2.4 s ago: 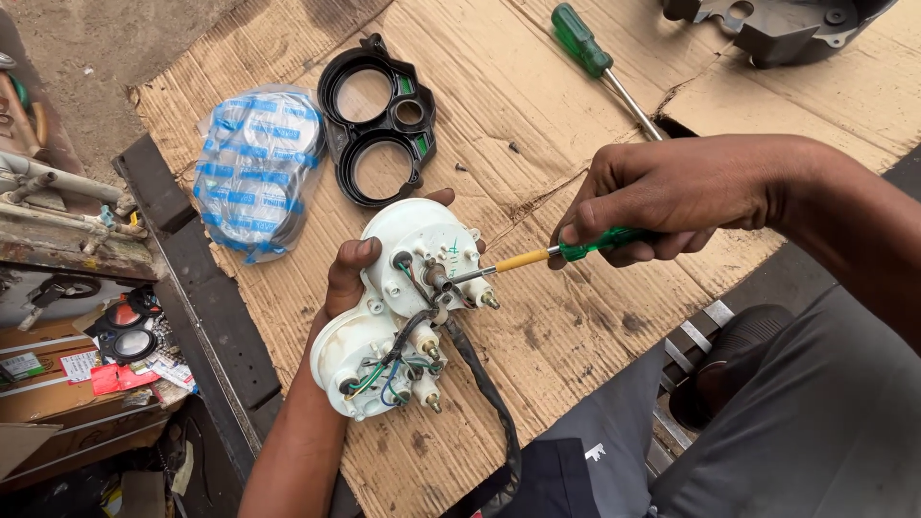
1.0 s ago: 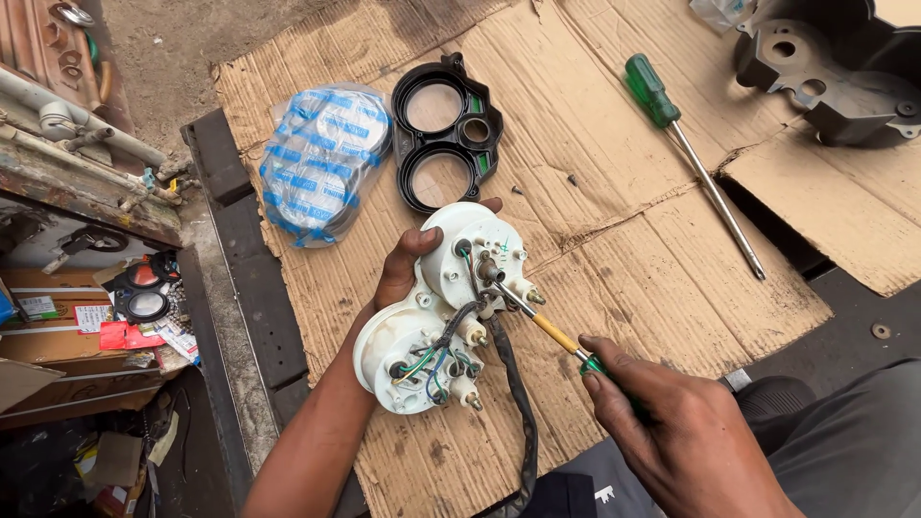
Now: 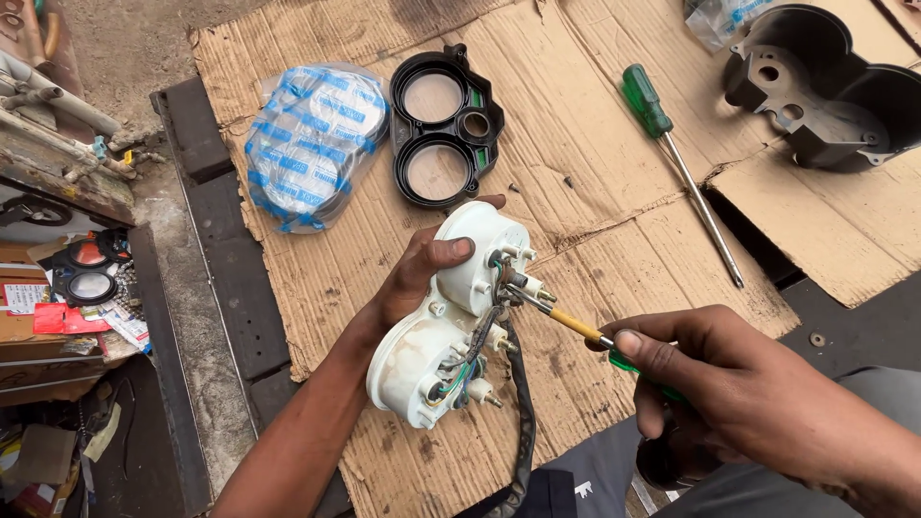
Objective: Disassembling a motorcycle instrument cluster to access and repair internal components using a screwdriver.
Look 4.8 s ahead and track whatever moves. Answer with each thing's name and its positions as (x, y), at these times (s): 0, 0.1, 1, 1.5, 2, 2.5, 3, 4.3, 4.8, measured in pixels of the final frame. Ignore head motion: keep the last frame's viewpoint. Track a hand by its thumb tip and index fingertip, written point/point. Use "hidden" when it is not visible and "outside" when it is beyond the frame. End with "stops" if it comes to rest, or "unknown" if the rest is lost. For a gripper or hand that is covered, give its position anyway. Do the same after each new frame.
white instrument cluster housing: (446, 317) (444, 312) (444, 316) (433, 310) (434, 312) (437, 307) (446, 290) (441, 242) (449, 242)
green screwdriver with yellow shaft sleeve: (607, 344) (605, 340) (598, 330) (598, 320) (603, 318) (611, 316) (633, 295) (600, 237) (620, 229)
left hand: (463, 245)/(503, 204) (461, 243)/(501, 205) (461, 247)/(503, 210) (447, 234)/(492, 201) (448, 236)/(492, 202) (447, 233)/(492, 201) (455, 190)/(502, 175) (431, 147)/(482, 138) (440, 161)/(481, 139)
right hand: (619, 336)/(610, 346) (617, 331)/(604, 350) (620, 369)/(599, 331) (607, 359)/(628, 319) (615, 346)/(639, 315) (613, 352)/(640, 294) (673, 293)/(668, 302) (627, 247)/(623, 253) (632, 257)/(640, 223)

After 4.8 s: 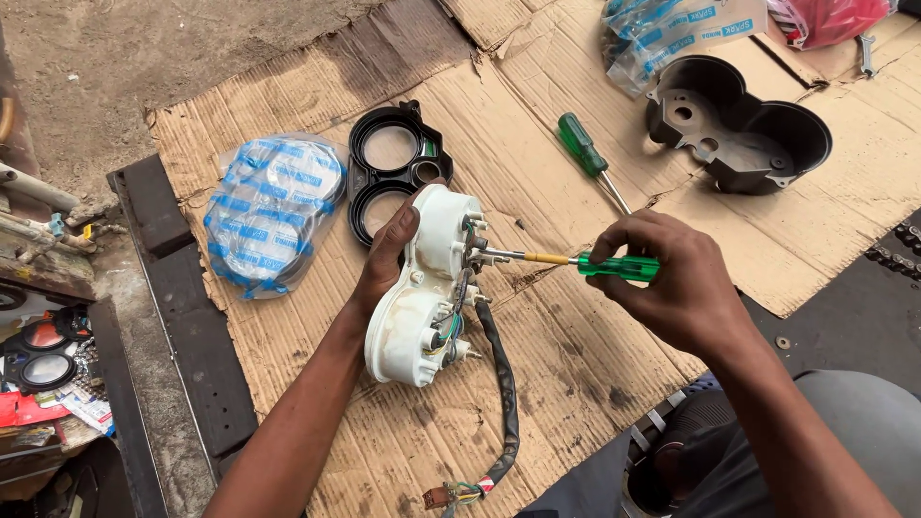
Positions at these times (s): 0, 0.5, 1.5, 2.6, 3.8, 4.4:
white instrument cluster housing: (423, 285) (419, 298) (436, 305) (432, 299) (431, 304) (436, 309)
green screwdriver with yellow shaft sleeve: (576, 260) (579, 239) (544, 220) (524, 184) (672, 164) (588, 308)
left hand: (409, 212)/(445, 189) (392, 211)/(465, 208) (419, 216)/(477, 213) (402, 215)/(466, 219) (406, 216)/(468, 218) (426, 226)/(454, 205)
right hand: (589, 284)/(593, 254) (566, 273)/(576, 235) (596, 223)/(678, 184) (576, 147)/(576, 120) (725, 118)/(743, 69) (548, 269)/(542, 250)

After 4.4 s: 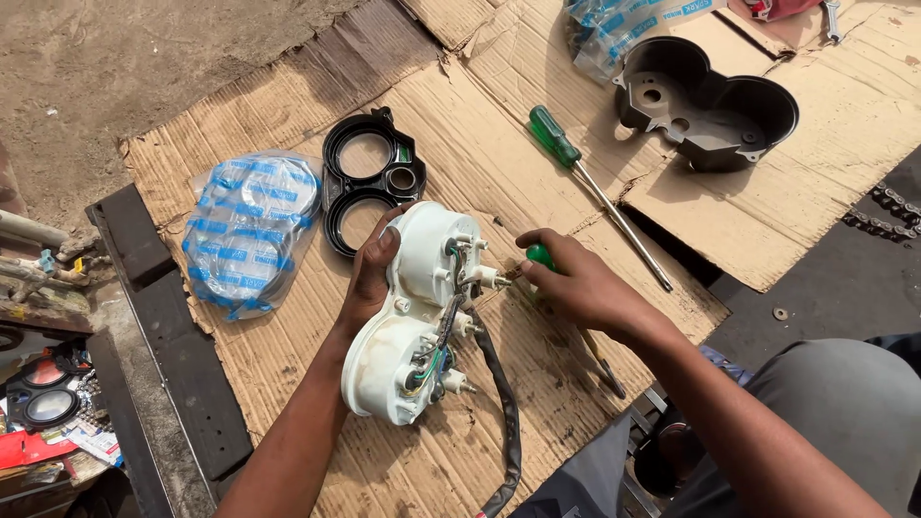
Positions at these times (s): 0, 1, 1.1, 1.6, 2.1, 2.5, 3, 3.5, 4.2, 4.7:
white instrument cluster housing: (412, 314) (390, 267) (375, 263) (364, 253) (366, 261) (362, 259) (350, 252) (372, 263) (373, 278) (429, 329)
speedometer dial with odometer mechanism: hidden (419, 185) (398, 172) (382, 163) (389, 170) (386, 167) (370, 158) (383, 173) (372, 197) (442, 259)
left hand: (391, 232)/(423, 207) (466, 219)/(449, 176) (428, 191)/(427, 171) (389, 170)/(415, 167) (398, 181)/(417, 173) (401, 182)/(415, 168) (379, 171)/(404, 160) (405, 194)/(414, 160) (401, 220)/(399, 172) (486, 291)/(460, 221)
right hand: (523, 263)/(519, 244) (483, 243)/(450, 232) (477, 242)/(447, 235) (437, 256)/(443, 232) (437, 247)/(429, 247) (433, 241)/(422, 246) (490, 232)/(477, 224) (454, 232)/(437, 239) (458, 246)/(449, 248) (547, 240)/(526, 250)

